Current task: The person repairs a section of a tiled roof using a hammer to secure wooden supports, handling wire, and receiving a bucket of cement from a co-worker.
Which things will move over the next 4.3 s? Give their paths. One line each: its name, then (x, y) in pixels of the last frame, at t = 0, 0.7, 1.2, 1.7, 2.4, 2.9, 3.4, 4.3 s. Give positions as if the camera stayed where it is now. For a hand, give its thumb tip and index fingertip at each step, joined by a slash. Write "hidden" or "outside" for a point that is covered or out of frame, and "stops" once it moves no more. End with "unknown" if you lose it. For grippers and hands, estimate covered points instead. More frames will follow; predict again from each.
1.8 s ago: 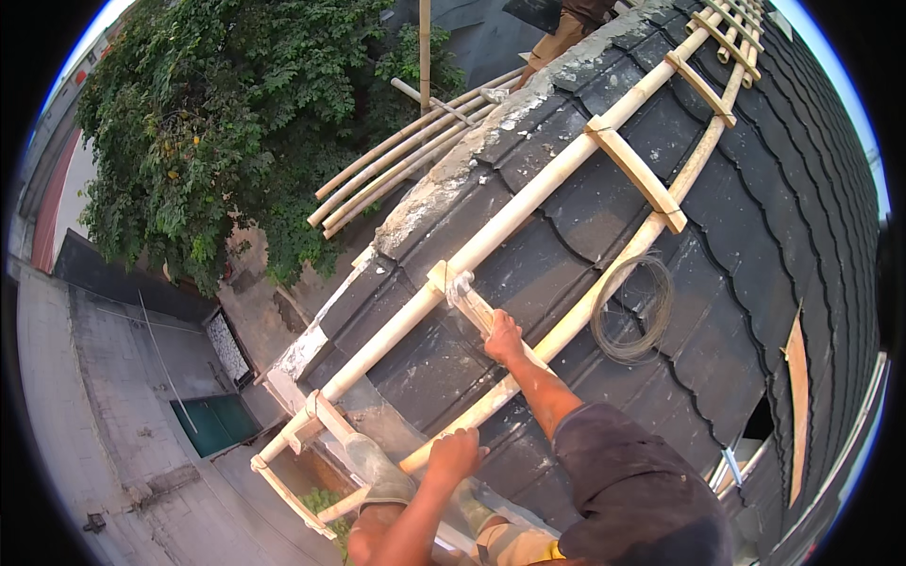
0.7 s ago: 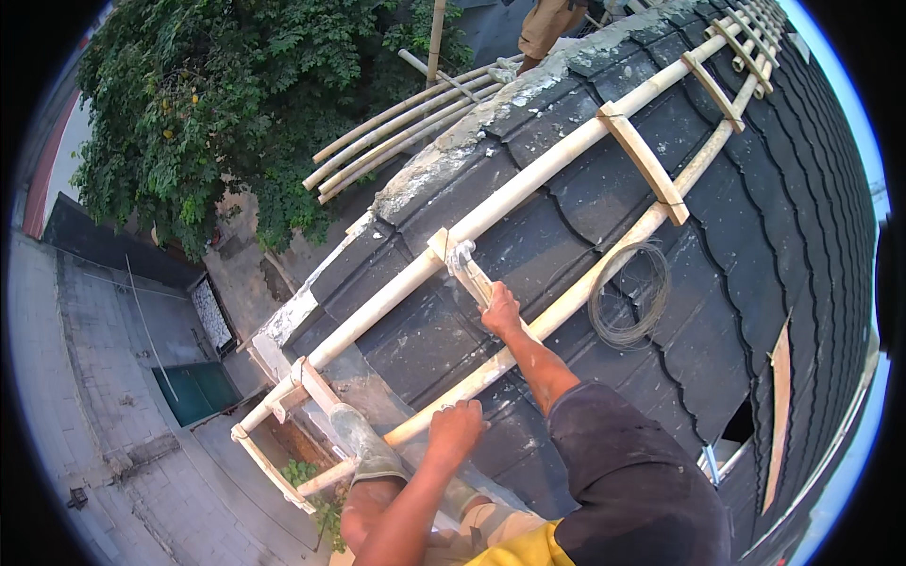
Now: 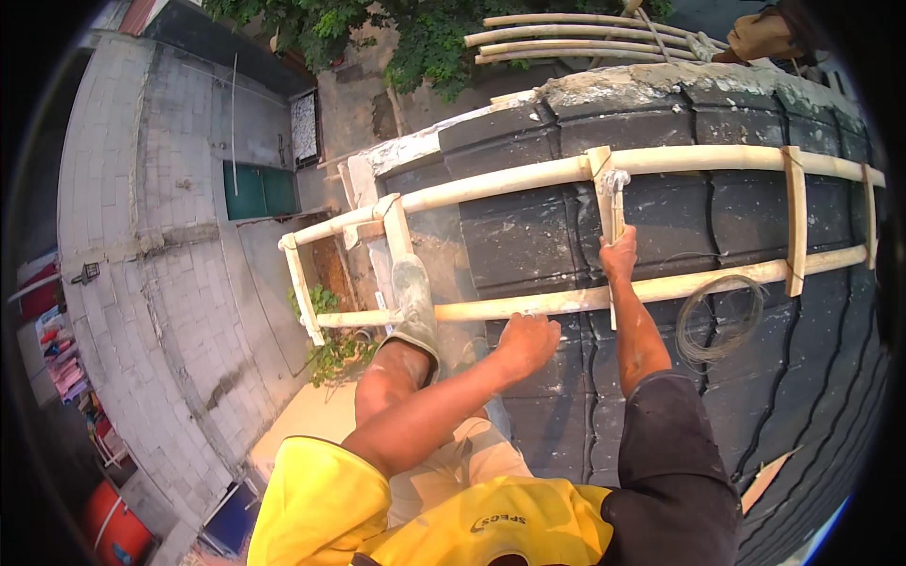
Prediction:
left hand: (550, 348)/(543, 333) (568, 337)/(563, 335) (573, 333)/(570, 327) (565, 333)/(561, 330) (556, 346)/(548, 327) stops

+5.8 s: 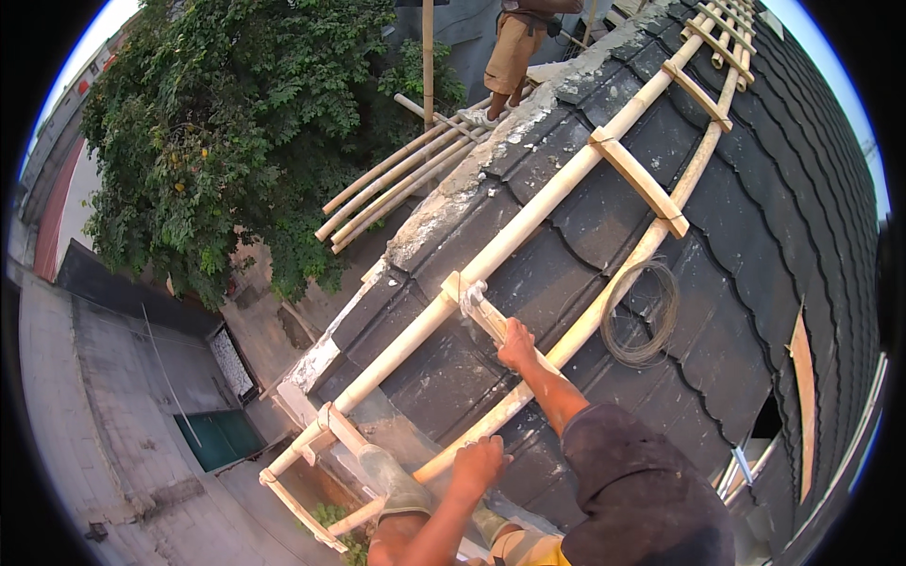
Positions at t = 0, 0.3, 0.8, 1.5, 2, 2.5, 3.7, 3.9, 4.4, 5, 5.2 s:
left hand: (510, 459)/(492, 448) (512, 458)/(494, 448) (515, 447)/(500, 441) (516, 423)/(511, 417) (512, 414)/(507, 410) (512, 419)/(508, 417) (517, 449)/(506, 441) (514, 449)/(504, 443) (516, 454)/(500, 445) (513, 464)/(497, 455) (513, 463)/(496, 454)
right hand: (497, 345)/(506, 326) (496, 345)/(507, 326) (501, 339)/(510, 320) (507, 322)/(516, 305) (499, 325)/(510, 305) (503, 325)/(515, 303) (504, 335)/(513, 317) (505, 336)/(514, 318) (499, 339)/(510, 322) stops

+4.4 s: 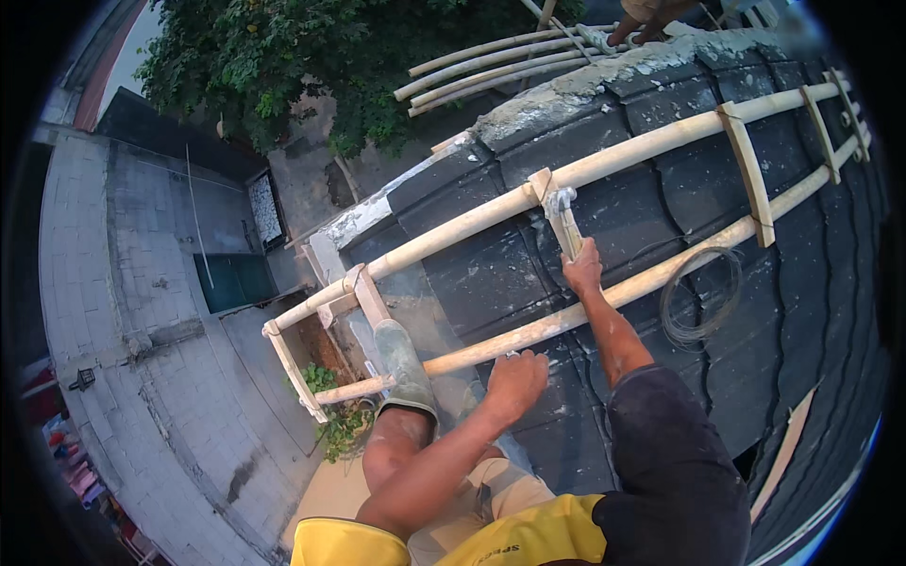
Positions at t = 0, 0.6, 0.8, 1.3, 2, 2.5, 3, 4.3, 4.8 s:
claw hammer with wooden handle: (571, 229) (563, 230) (564, 230) (564, 229) (573, 232) (582, 231) (632, 334) (667, 326) (667, 326)
left hand: (544, 383)/(532, 367) (537, 392)/(525, 376) (538, 391)/(525, 375) (537, 386)/(524, 370) (537, 377)/(524, 360) (532, 394)/(520, 378) (517, 396)/(506, 381) (544, 407)/(541, 398) (545, 371)/(540, 369)
right hand: (562, 256)/(579, 243) (556, 256)/(574, 244) (557, 255)/(574, 243) (557, 257)/(575, 244) (563, 258)/(580, 246) (566, 250)/(580, 240) (611, 334)/(619, 332) (570, 270)/(590, 255) (572, 268)/(589, 254)

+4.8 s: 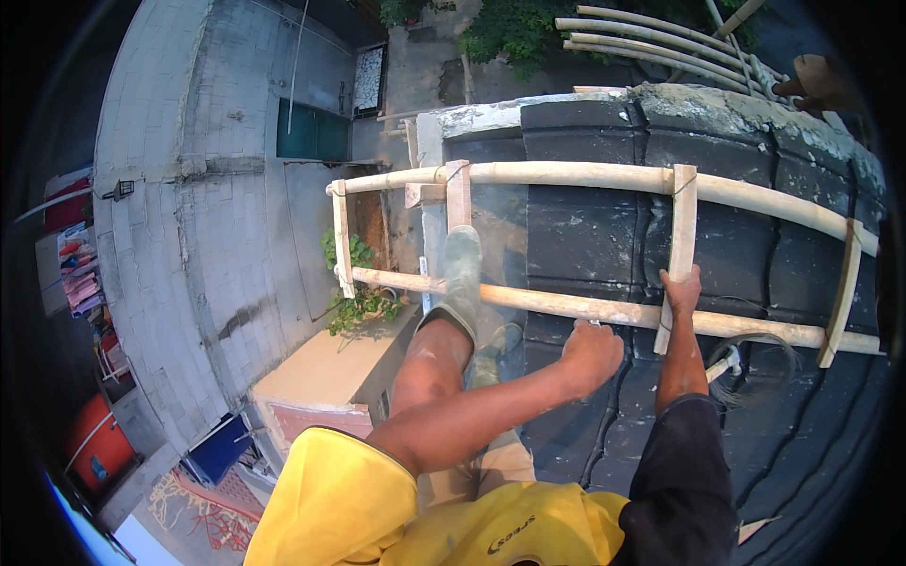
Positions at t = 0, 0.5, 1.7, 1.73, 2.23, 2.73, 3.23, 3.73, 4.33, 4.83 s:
left hand: (605, 355)/(600, 351) (617, 352)/(611, 335) (609, 355)/(606, 331) (609, 355)/(606, 331) (605, 356)/(603, 333) (604, 359)/(600, 336) (606, 361)/(605, 339) (610, 362)/(608, 340) (615, 366)/(615, 345) (617, 357)/(617, 346)

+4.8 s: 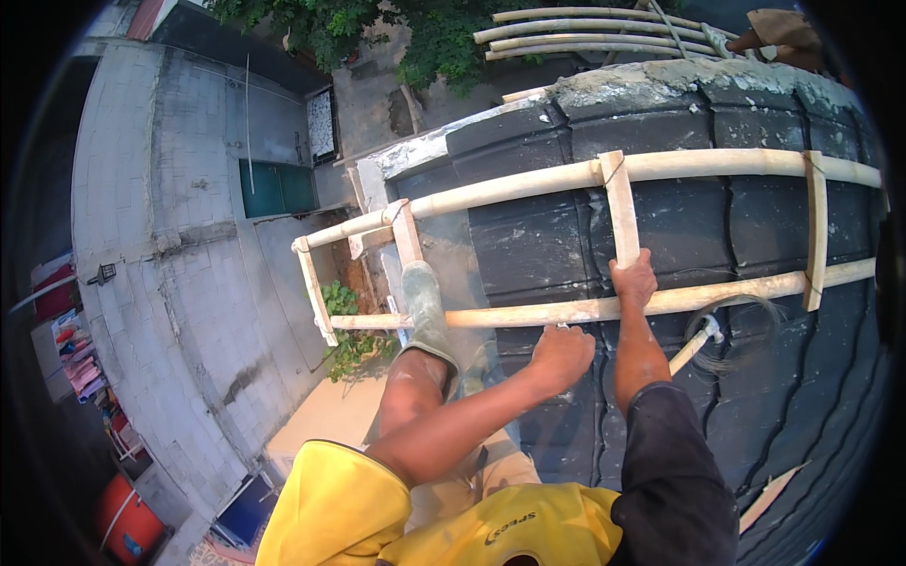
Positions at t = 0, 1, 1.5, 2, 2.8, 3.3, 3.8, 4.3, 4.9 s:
left hand: (578, 357)/(577, 347) (576, 355)/(575, 349) (579, 357)/(574, 348) (573, 359)/(567, 343) (567, 362)/(558, 342) (566, 364)/(558, 341) (543, 376)/(546, 354) (551, 372)/(544, 352) (547, 369)/(539, 348)

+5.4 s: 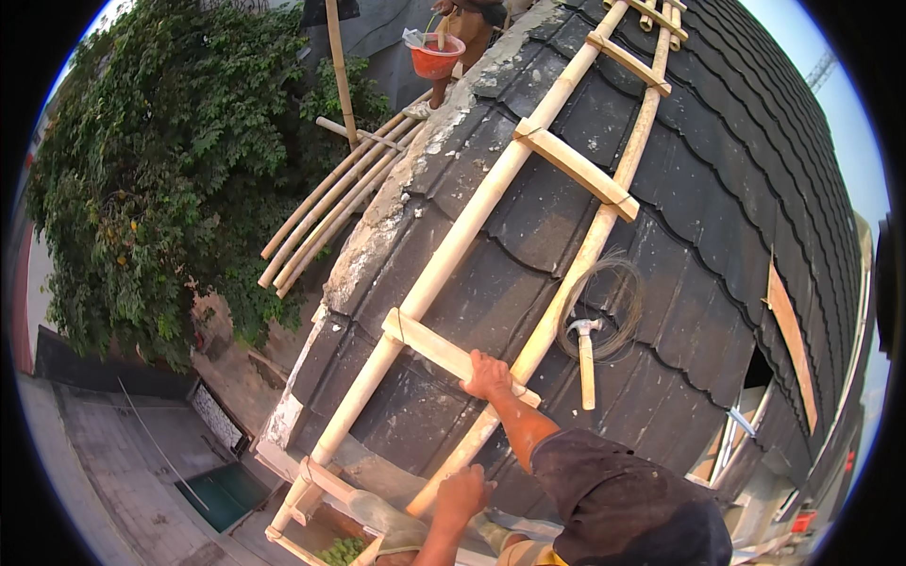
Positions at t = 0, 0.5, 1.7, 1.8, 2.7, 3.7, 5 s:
left hand: (495, 485)/(476, 479) (495, 482)/(475, 475) (495, 490)/(479, 481) (495, 489)/(479, 481) (496, 485)/(477, 477) (493, 487)/(475, 479) (468, 481)/(452, 470)
right hand: (461, 380)/(476, 359) (463, 380)/(477, 357) (465, 381)/(479, 359) (463, 379)/(477, 358) (463, 381)/(477, 358) (461, 382)/(476, 359) (517, 380)/(540, 358)

